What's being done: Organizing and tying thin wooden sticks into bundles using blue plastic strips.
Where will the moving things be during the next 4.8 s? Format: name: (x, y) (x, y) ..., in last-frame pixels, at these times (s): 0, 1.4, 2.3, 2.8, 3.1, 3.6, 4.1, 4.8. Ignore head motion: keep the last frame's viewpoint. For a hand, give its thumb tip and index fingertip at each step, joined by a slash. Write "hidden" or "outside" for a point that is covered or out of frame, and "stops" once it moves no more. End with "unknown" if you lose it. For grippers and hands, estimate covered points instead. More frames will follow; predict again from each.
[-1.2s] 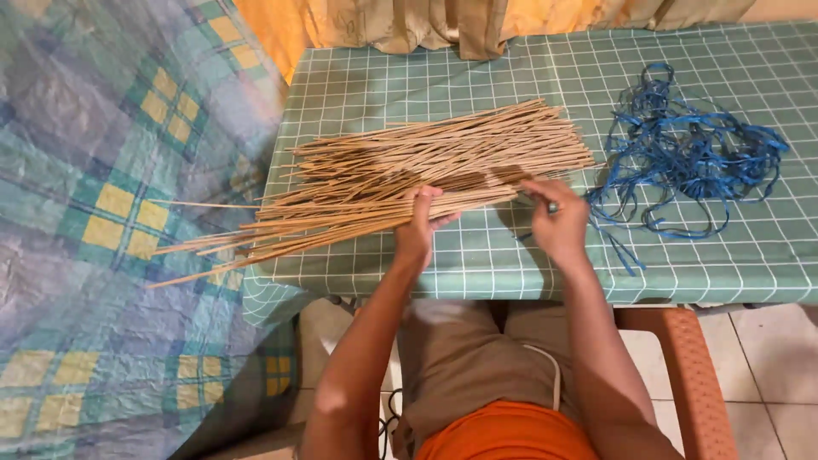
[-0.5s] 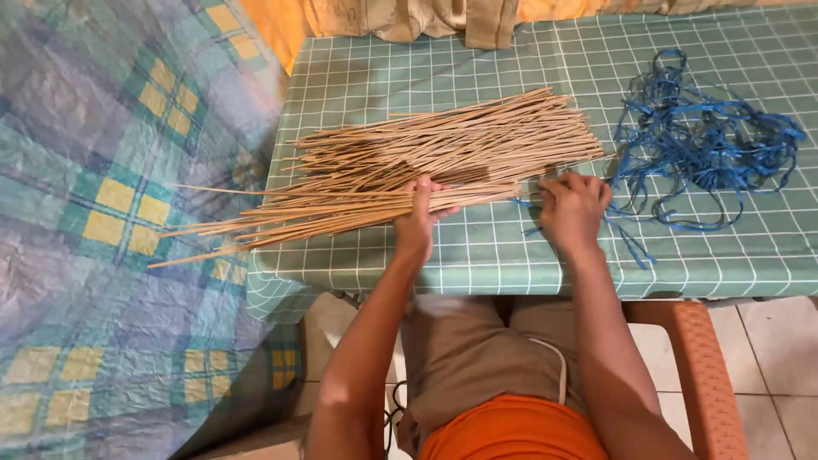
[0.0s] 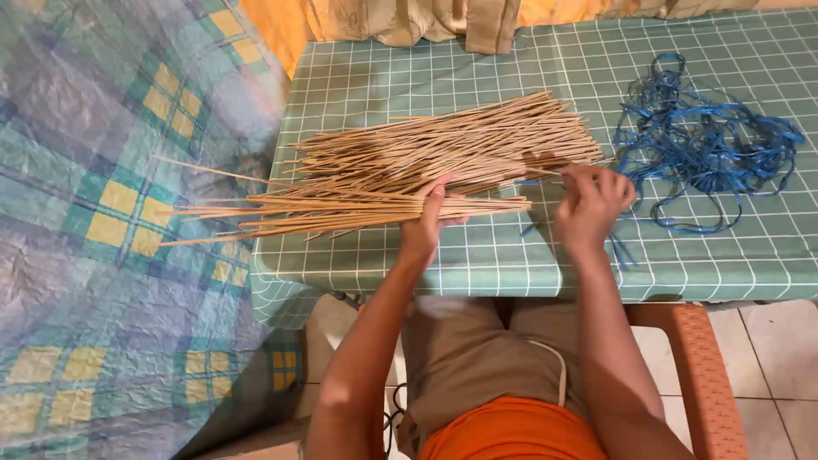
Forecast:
bundle of thin wooden sticks: (368, 212) (360, 221) (352, 217) (350, 209) (352, 208) (353, 211) (352, 212) (337, 208)
left hand: (439, 186)/(451, 174) (421, 180)/(436, 182) (410, 182)/(428, 186) (404, 179)/(425, 191) (410, 182)/(429, 198) (413, 184)/(429, 196) (423, 186)/(425, 169) (435, 185)/(447, 180)
right hand: (574, 188)/(563, 176) (533, 197)/(535, 158) (540, 208)/(529, 209) (535, 178)/(530, 168) (532, 157)/(530, 158) (529, 135)/(531, 134) (543, 142)/(530, 140) (493, 199)/(483, 196)

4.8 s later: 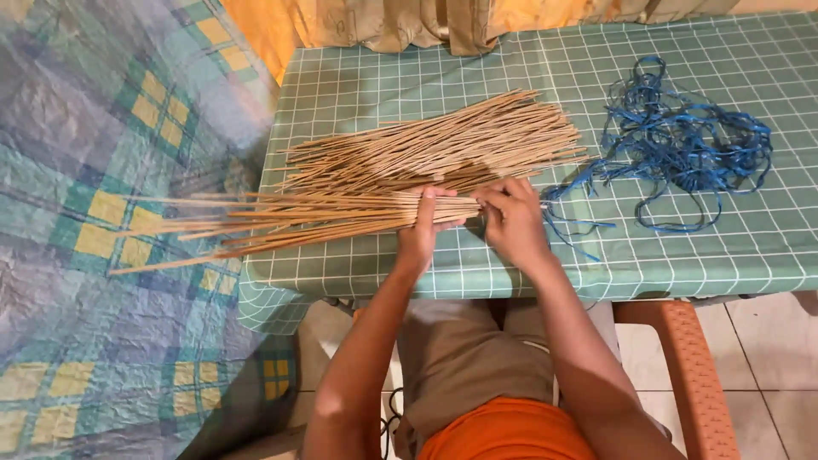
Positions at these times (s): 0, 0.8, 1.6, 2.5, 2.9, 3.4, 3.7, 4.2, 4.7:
bundle of thin wooden sticks: (330, 215) (354, 223) (349, 223) (356, 220) (356, 220) (352, 220) (348, 220) (344, 225) (355, 218)
left hand: (427, 190)/(439, 184) (413, 188)/(427, 181) (409, 191)/(424, 184) (406, 190)/(422, 182) (411, 189)/(427, 182) (413, 188)/(429, 191) (405, 187)/(428, 201) (422, 192)/(426, 176) (423, 194)/(440, 192)
right hand: (485, 202)/(474, 200) (511, 199)/(528, 164) (518, 194)/(555, 155) (508, 206)/(522, 163) (508, 206)/(524, 163) (500, 193)/(498, 175) (494, 195)/(496, 187) (495, 195)/(495, 189) (510, 182)/(507, 177)

